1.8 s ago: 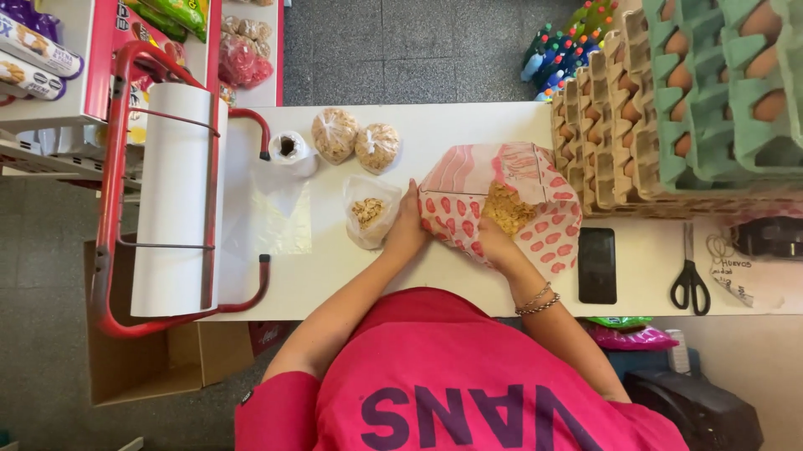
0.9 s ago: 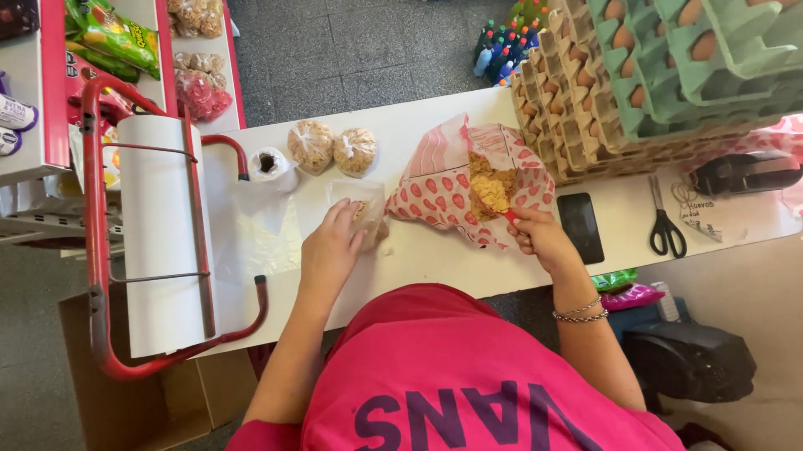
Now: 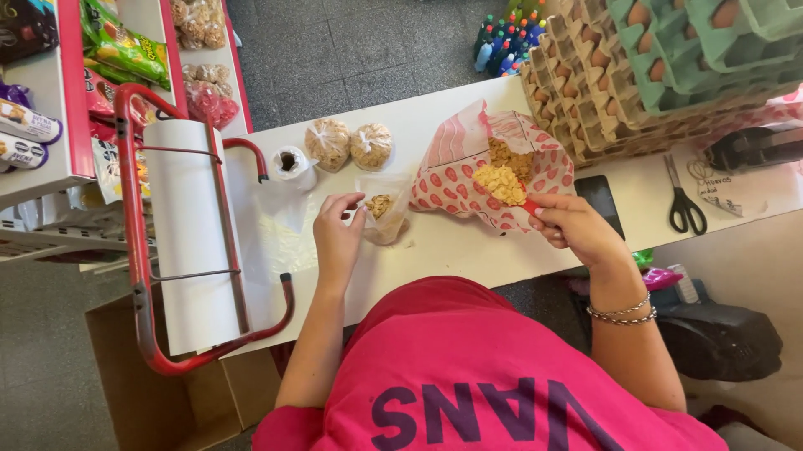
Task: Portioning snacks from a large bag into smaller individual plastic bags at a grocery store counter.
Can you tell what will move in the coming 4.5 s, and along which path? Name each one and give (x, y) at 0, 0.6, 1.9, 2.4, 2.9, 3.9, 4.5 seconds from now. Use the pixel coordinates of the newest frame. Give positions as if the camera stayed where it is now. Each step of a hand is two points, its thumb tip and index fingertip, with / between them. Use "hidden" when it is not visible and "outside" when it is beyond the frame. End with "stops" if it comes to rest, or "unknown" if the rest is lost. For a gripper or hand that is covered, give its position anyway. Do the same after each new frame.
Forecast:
red plastic scoop: (506, 189) (394, 195) (396, 157) (471, 176) hidden hidden hidden
left hand: (364, 209)/(364, 195) (360, 214)/(364, 204) (354, 206)/(353, 219) (371, 219)/(355, 213) (465, 214)/(415, 186) (442, 214)/(408, 183) (442, 211)/(404, 177)
right hand: (541, 214)/(524, 201) (434, 206)/(435, 211) (406, 184)/(416, 184) (487, 201)/(493, 186) (515, 163)/(518, 162) (464, 211)/(448, 191) (447, 198)/(450, 196)

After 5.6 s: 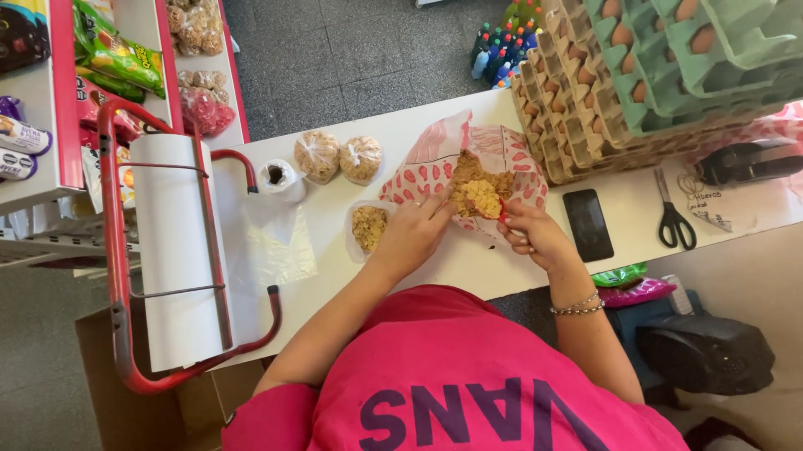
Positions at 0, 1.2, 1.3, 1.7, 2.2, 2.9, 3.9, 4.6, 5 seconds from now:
large pink patterned snack bag: (467, 173) (432, 183) (432, 183) (432, 183) (475, 179) (469, 187) (469, 187) (462, 185) (462, 185)
red plastic scoop: (487, 202) (371, 210) (366, 207) (486, 158) (546, 107) (467, 178) hidden (472, 187) (486, 196)
left hand: (445, 219)/(454, 206) (345, 233)/(346, 213) (345, 233)/(347, 213) (349, 222)/(350, 204) (426, 193)/(425, 187) (451, 255)/(439, 238) (437, 225)/(409, 202) (427, 270)/(432, 245) (339, 245)/(344, 232)
right hand: (506, 222)/(497, 206) (401, 216)/(394, 210) (395, 212)/(378, 197) (498, 189)/(507, 149) (552, 132)/(566, 125) (487, 188)/(492, 184) (457, 219)/(456, 205) (493, 198)/(490, 200) (512, 210)/(509, 216)

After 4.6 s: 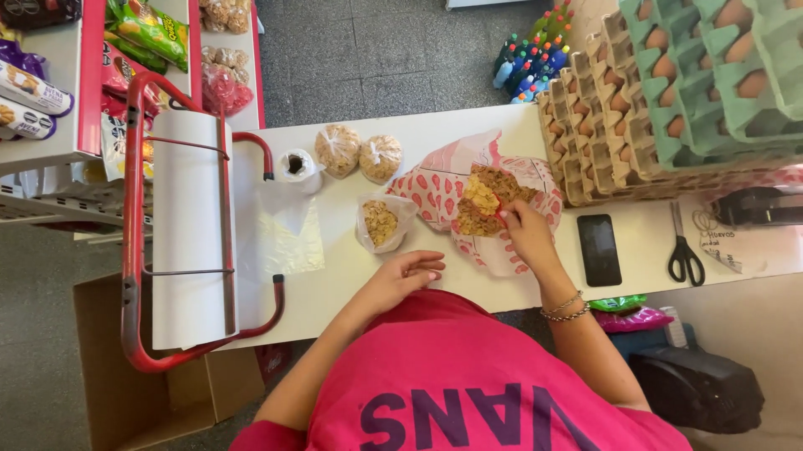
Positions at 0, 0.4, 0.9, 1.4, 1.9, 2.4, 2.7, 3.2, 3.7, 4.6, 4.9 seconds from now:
red plastic scoop: (486, 199) (500, 210) (425, 216) (367, 219) (486, 211) (486, 218) (486, 218) (492, 207) (497, 201) hidden hidden
left hand: (434, 278)/(442, 253) (351, 244)/(358, 231) (363, 237)/(361, 220) (357, 235)/(355, 218) (355, 250)/(366, 224) (343, 225)/(340, 226) (349, 218)/(348, 215) (431, 264)/(442, 253) (440, 248)/(444, 245) (438, 223)/(440, 220) (444, 223)/(444, 220)
right hand: (506, 212)/(502, 214) (525, 228)/(521, 233) (453, 219)/(450, 224) (379, 226)/(376, 216) (507, 216)/(498, 195) (398, 219)/(402, 212) (402, 209)/(405, 212) (500, 222)/(509, 215) (487, 209)/(514, 220) (472, 235)/(468, 205) (460, 224)/(453, 214)

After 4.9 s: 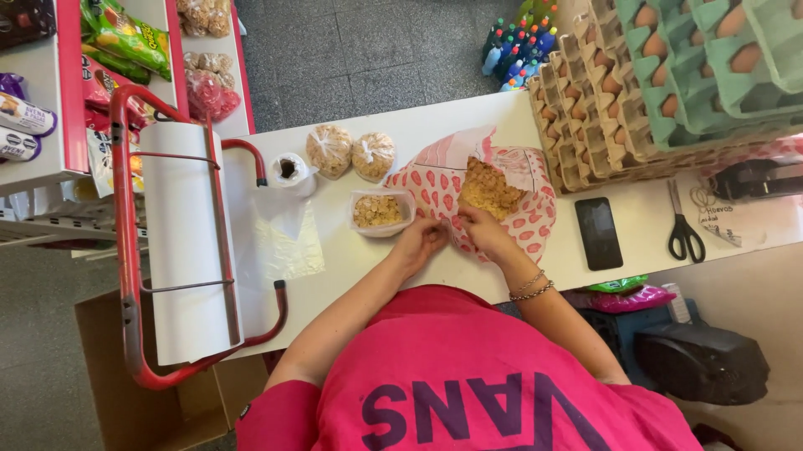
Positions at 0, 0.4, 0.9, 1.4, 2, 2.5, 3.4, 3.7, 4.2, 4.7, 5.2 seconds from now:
red plastic scoop: hidden (487, 199) (483, 210) (386, 206) (439, 191) (474, 178) (475, 196) stops
small clear bag of snacks: (380, 212) (380, 212) (380, 212) (384, 218) (376, 210) (378, 210) (385, 264) (382, 275) (382, 263) (385, 250) (389, 241)
left hand: (441, 220)/(441, 217) (416, 259)/(423, 240) (353, 242)/(350, 226) (360, 230)/(363, 229) (358, 232)/(363, 220) (352, 235)/(363, 221) (363, 284)/(360, 284) (366, 287)/(376, 305) (364, 242)/(365, 251) (371, 248)/(370, 247) (379, 212)/(381, 195)
right hand: (458, 220)/(450, 210) (503, 213)/(499, 200) (511, 224)/(499, 211) (414, 201)/(408, 199) (478, 222)/(462, 188) (466, 208)/(462, 196) (407, 278)/(417, 276) (401, 283)/(401, 290) (378, 251)/(376, 257) (355, 227)/(358, 221) (368, 176)/(366, 181)

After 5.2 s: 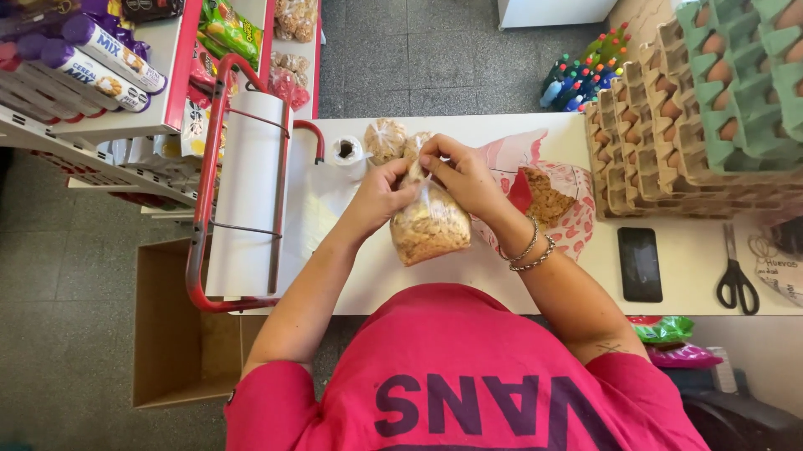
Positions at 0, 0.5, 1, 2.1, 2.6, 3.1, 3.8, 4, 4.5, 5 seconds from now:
small clear bag of snacks: (429, 223) (422, 225) (403, 238) (416, 235) (426, 250) (424, 248) (413, 238) (415, 243) (421, 244) (421, 225)
left hand: (426, 191)/(431, 175) (418, 187)/(424, 176) (402, 226)/(407, 226) (404, 230)/(398, 230) (417, 231)/(417, 229) (414, 236)/(417, 239) (412, 235)/(405, 239) (420, 242)/(421, 244) (414, 241)/(414, 242) (425, 251)/(420, 209)
right hand: (422, 156)/(419, 160) (421, 176)/(419, 177) (408, 232)/(395, 199) (429, 241)/(428, 239) (419, 227)/(418, 227) (424, 228)/(421, 223) (417, 249)/(423, 243) (419, 247)/(425, 243) (437, 247)/(444, 253) (455, 242)/(453, 238)

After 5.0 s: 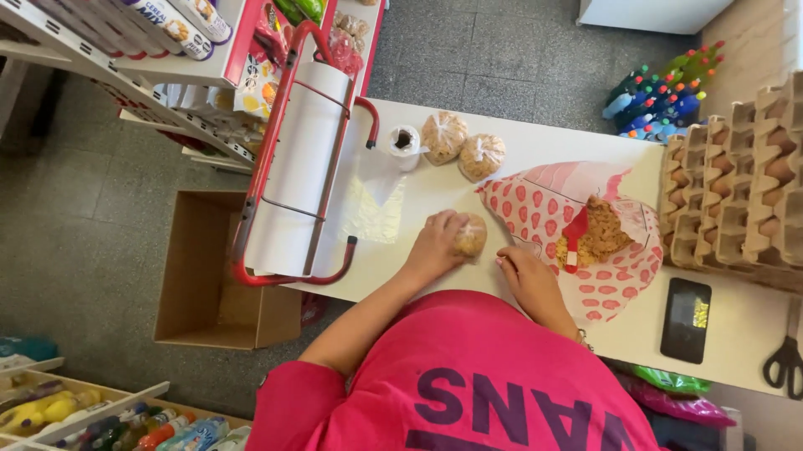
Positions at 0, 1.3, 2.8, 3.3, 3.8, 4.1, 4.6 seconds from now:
small clear bag of snacks: (468, 237) (437, 177) stops
empty clear plastic bag: (378, 202) (466, 239) (486, 243) (506, 293) (519, 331) (501, 252) (494, 244)
left hand: (464, 260)/(468, 217) (447, 253)/(458, 252) (464, 245)/(464, 203) (500, 277)/(494, 284) (487, 337)/(502, 341) (475, 267)/(470, 264) (486, 257)/(483, 245)
right hand: (499, 261)/(497, 255) (479, 238)/(481, 235) (520, 249)/(521, 225) (517, 289)/(506, 262) (538, 281)/(531, 290) (509, 299)/(521, 280) (502, 269)/(498, 263)

